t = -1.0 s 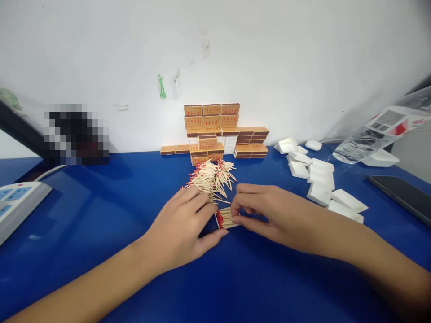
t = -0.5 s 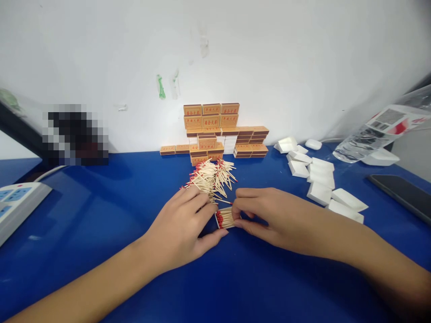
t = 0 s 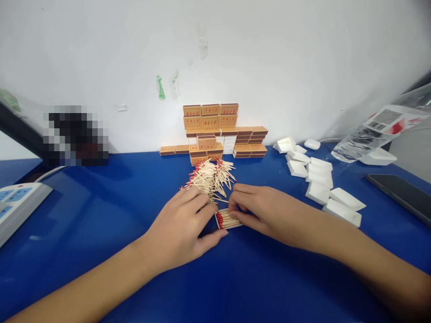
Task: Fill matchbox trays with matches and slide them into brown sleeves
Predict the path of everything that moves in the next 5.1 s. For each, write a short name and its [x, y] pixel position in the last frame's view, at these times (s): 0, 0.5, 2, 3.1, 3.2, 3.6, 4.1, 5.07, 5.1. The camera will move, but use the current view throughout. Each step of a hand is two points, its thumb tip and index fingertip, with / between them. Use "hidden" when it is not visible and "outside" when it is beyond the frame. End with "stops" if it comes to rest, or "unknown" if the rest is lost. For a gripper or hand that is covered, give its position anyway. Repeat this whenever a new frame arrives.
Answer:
white matchbox tray with matches: [229, 218] [226, 217] [230, 219] [230, 219] [230, 219] [230, 219] [242, 184] [247, 181] [247, 181]
brown matchbox sleeve: [257, 147] [257, 147] [257, 147] [221, 192] [222, 189] [212, 182] stops
left hand: [225, 230]/[217, 216] [225, 228]/[216, 216] [226, 230]/[218, 215] [216, 207]/[212, 184] [221, 213]/[213, 181] [213, 197]/[206, 175] [212, 196]/[208, 175] [211, 197]/[212, 183] [211, 197]/[212, 183]
right hand: [232, 212]/[239, 218] [235, 221]/[241, 227] [273, 157]/[278, 158] [228, 183]/[239, 198] [230, 181]/[240, 196] [241, 234]/[236, 204] [252, 194]/[244, 177] [260, 190]/[245, 171] [260, 190]/[245, 171]

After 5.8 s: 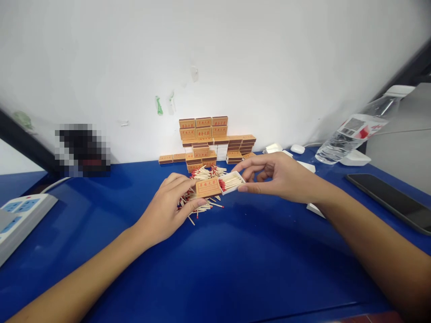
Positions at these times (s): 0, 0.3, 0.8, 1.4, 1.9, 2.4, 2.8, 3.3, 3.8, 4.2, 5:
brown matchbox sleeve: [208, 188] [207, 187] [211, 188] [208, 182] [181, 157] [151, 155] [161, 159] [176, 166] [178, 164] stops
left hand: [206, 200]/[208, 185] [205, 200]/[208, 185] [205, 201]/[208, 186] [201, 194]/[203, 178] [175, 167]/[175, 158] [150, 157]/[148, 164] [156, 163]/[158, 162] [173, 169]/[172, 166] [179, 168]/[172, 160] [180, 168]/[176, 166] [181, 165]/[181, 162]
right hand: [240, 191]/[234, 177] [237, 188]/[232, 176] [231, 194]/[227, 179] [216, 197]/[208, 172] [217, 197]/[213, 164] [229, 184]/[221, 177] [229, 183]/[222, 181] [230, 182]/[225, 182] [231, 179]/[227, 182] [232, 178]/[229, 183] [234, 178]/[231, 184]

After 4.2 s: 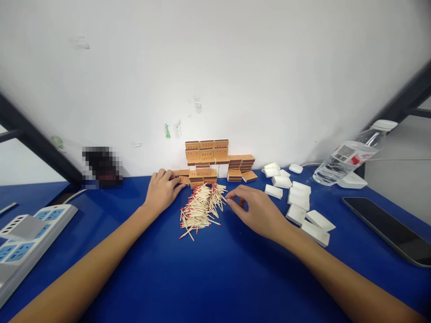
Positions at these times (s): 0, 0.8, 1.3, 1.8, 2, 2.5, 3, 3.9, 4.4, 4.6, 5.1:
white matchbox tray: [273, 192] [273, 192] [273, 192] [273, 192] [271, 196] [222, 248] [222, 246] [224, 248] [222, 247] [222, 247] [218, 241]
bunch of red-tipped matches: hidden hidden hidden hidden hidden hidden [203, 196] [204, 198] [204, 199] [204, 197] [214, 191]
left hand: [185, 185]/[182, 182] [186, 182]/[186, 179] [179, 193]/[177, 193] [171, 196]/[187, 187] [178, 200]/[186, 197] [225, 267]/[211, 240] [216, 253]/[204, 244] [222, 258]/[222, 232] [219, 256]/[210, 239] [218, 256]/[209, 241] [215, 249]/[206, 236]
right hand: [230, 200]/[228, 204] [232, 199]/[230, 204] [252, 177]/[253, 182] [273, 191]/[275, 186] [267, 199]/[270, 192] [223, 259]/[221, 245] [196, 202]/[203, 197] [203, 203]/[204, 198] [203, 205]/[207, 201] [206, 202]/[207, 201] [216, 197]/[217, 197]

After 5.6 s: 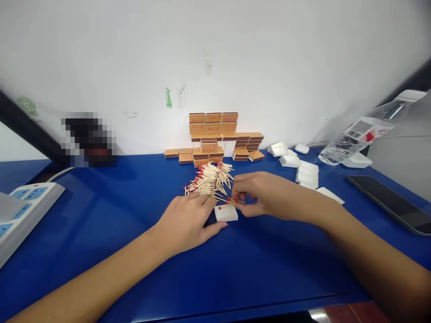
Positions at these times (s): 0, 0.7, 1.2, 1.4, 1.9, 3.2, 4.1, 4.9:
bunch of red-tipped matches: [233, 202] [226, 213] stops
right hand: [241, 208]/[242, 207] [238, 211]/[238, 201] [244, 212]/[244, 214] [246, 209]/[247, 211] [235, 210]/[234, 213] [229, 210]/[233, 213] [230, 210]/[234, 214] [232, 215]/[236, 218]

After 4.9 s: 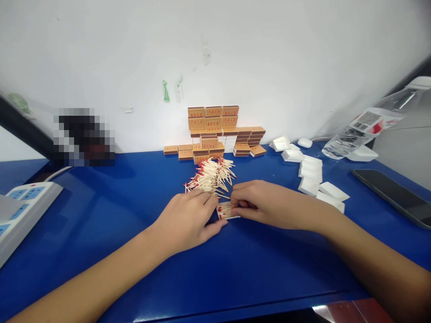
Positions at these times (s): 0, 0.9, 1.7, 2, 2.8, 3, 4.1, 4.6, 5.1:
white matchbox tray: [228, 211] [228, 211] [229, 212] [227, 212] [231, 214] [234, 220] [237, 225] [237, 225] [234, 220]
bunch of red-tipped matches: [227, 211] [227, 212] [229, 212] [227, 213] [233, 224] stops
left hand: [225, 220]/[212, 212] [225, 219]/[213, 211] [225, 218]/[213, 209] [225, 219]/[212, 211] [225, 222]/[216, 213] [228, 231]/[218, 219] [230, 237]/[218, 225] [230, 236]/[218, 225] [228, 232]/[216, 221]
right hand: [234, 212]/[238, 215] [234, 209]/[238, 214] [230, 205]/[230, 208] [227, 206]/[228, 209] [231, 205]/[232, 210] [215, 191]/[215, 185] [209, 183]/[209, 186] [208, 184]/[211, 188] [210, 180]/[213, 183]

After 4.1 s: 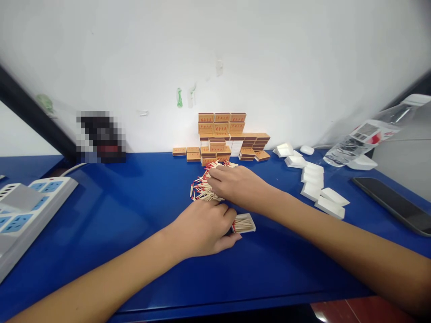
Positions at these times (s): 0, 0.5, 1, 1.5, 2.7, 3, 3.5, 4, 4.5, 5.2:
white matchbox tray: [244, 223] [244, 223] [241, 219] [235, 209] stops
bunch of red-tipped matches: [209, 182] [209, 183] [212, 182] [233, 199] [236, 205] stops
left hand: [237, 235]/[226, 223] [237, 233]/[225, 223] [235, 230]/[223, 219] [230, 217]/[221, 207] stops
right hand: [217, 183]/[217, 187] [216, 184]/[218, 188] [218, 180]/[221, 183] [241, 202]/[245, 205] [243, 195]/[239, 198] [240, 203]/[236, 206] [232, 198]/[234, 199] [233, 204]/[234, 204] [238, 194]/[240, 199] [237, 212]/[232, 213]

